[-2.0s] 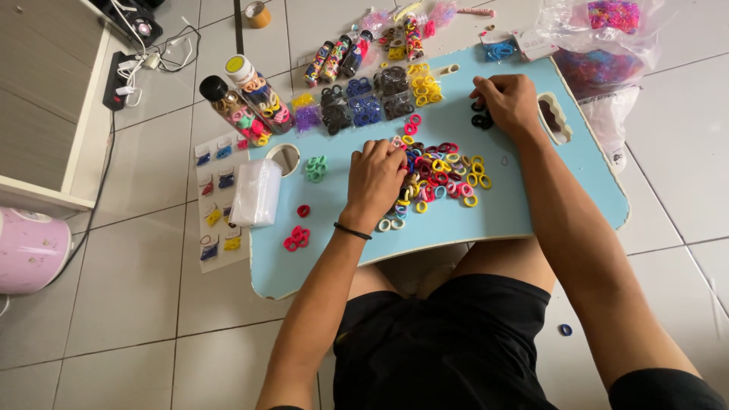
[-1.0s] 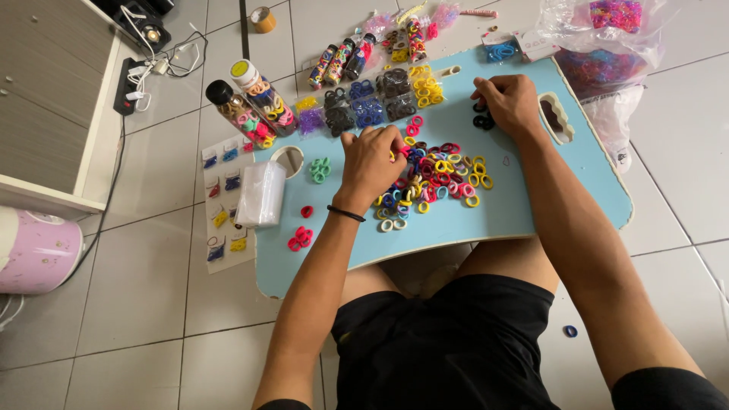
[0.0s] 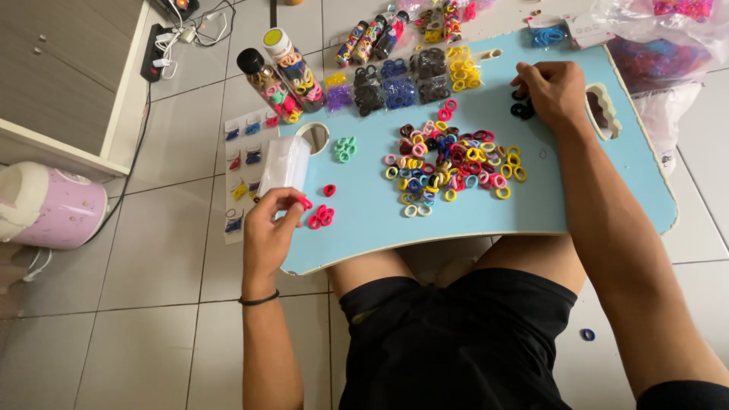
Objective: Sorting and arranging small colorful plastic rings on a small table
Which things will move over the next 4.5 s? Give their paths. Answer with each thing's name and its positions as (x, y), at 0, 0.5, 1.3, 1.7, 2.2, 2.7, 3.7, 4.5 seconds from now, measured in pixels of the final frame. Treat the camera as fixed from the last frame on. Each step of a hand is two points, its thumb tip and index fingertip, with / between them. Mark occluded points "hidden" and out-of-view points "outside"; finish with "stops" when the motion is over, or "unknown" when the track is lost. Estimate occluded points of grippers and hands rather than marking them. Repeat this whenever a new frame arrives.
small bunch of pink rings: (448, 110) (448, 110) (448, 110) (448, 110) (448, 110) (448, 110) hidden (463, 101)
left hand: (299, 205)/(304, 202) (298, 215)/(302, 212) (304, 214)/(308, 211) (320, 194)/(322, 190) (430, 166)/(429, 165) (433, 139)/(434, 132) (465, 111)/(456, 111) (460, 103)/(464, 98)

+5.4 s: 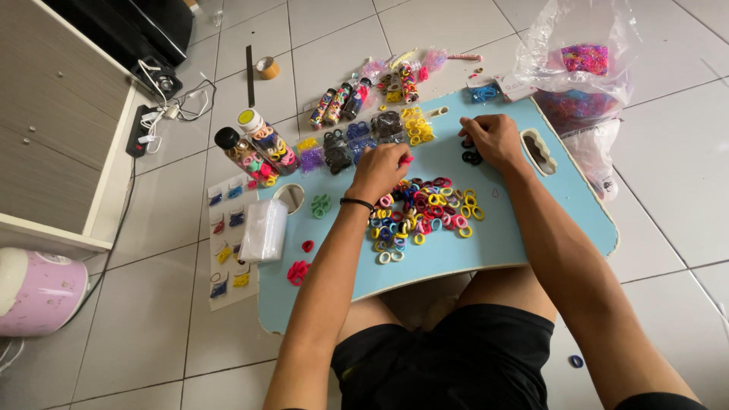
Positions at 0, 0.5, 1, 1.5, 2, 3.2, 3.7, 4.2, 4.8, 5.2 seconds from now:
small bunch of pink rings: (406, 159) (432, 139) (423, 142) (427, 147) (402, 159) (288, 282) (292, 277) hidden hidden hidden
pink ring: hidden hidden hidden hidden hidden hidden hidden hidden (408, 161) (291, 267)
left hand: (405, 167)/(406, 163) (442, 146)/(434, 138) (422, 145)/(418, 142) (431, 149)/(431, 151) (403, 161)/(403, 157) (276, 285)/(282, 280) (292, 283)/(292, 276) (354, 211)/(350, 213) (410, 166)/(410, 162) (288, 264)/(288, 264)
right hand: (460, 121)/(461, 135) (434, 152)/(433, 148) (432, 152)/(434, 147) (434, 153)/(432, 151) (438, 146)/(440, 141) (437, 142)/(442, 143) (436, 143)/(441, 143) (438, 145)/(436, 150) (432, 154)/(432, 142) (435, 145)/(435, 140)

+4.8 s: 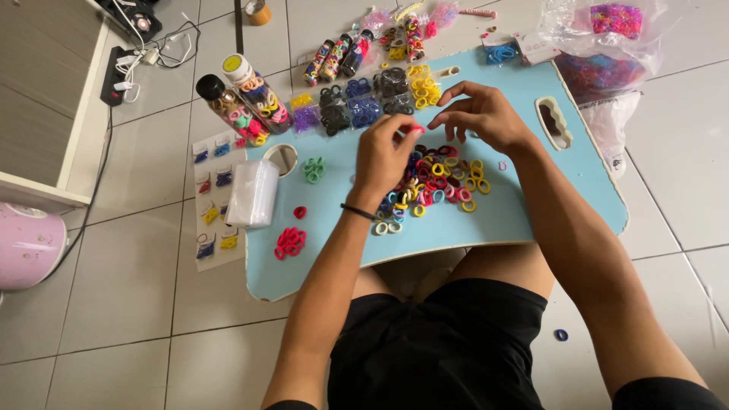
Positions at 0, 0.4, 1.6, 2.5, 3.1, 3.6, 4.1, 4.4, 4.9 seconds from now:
pink ring: (415, 128) (283, 236) hidden hidden hidden hidden hidden hidden hidden
pink ring: hidden hidden hidden hidden hidden hidden hidden (323, 184) (274, 255)
left hand: (416, 133)/(417, 128) (280, 233)/(280, 233) (392, 172)/(394, 168) (384, 164)/(386, 158) (371, 188)/(372, 184) (370, 187)/(368, 182) (368, 172)/(364, 168) (318, 182)/(320, 180) (264, 251)/(264, 252)
right hand: (441, 122)/(442, 108) (445, 111)/(445, 106) (453, 101)/(453, 91) (452, 101)/(452, 92) (453, 104)/(451, 96) (453, 105)/(451, 96) (454, 105)/(452, 96) (455, 102)/(451, 100) (453, 105)/(449, 102)

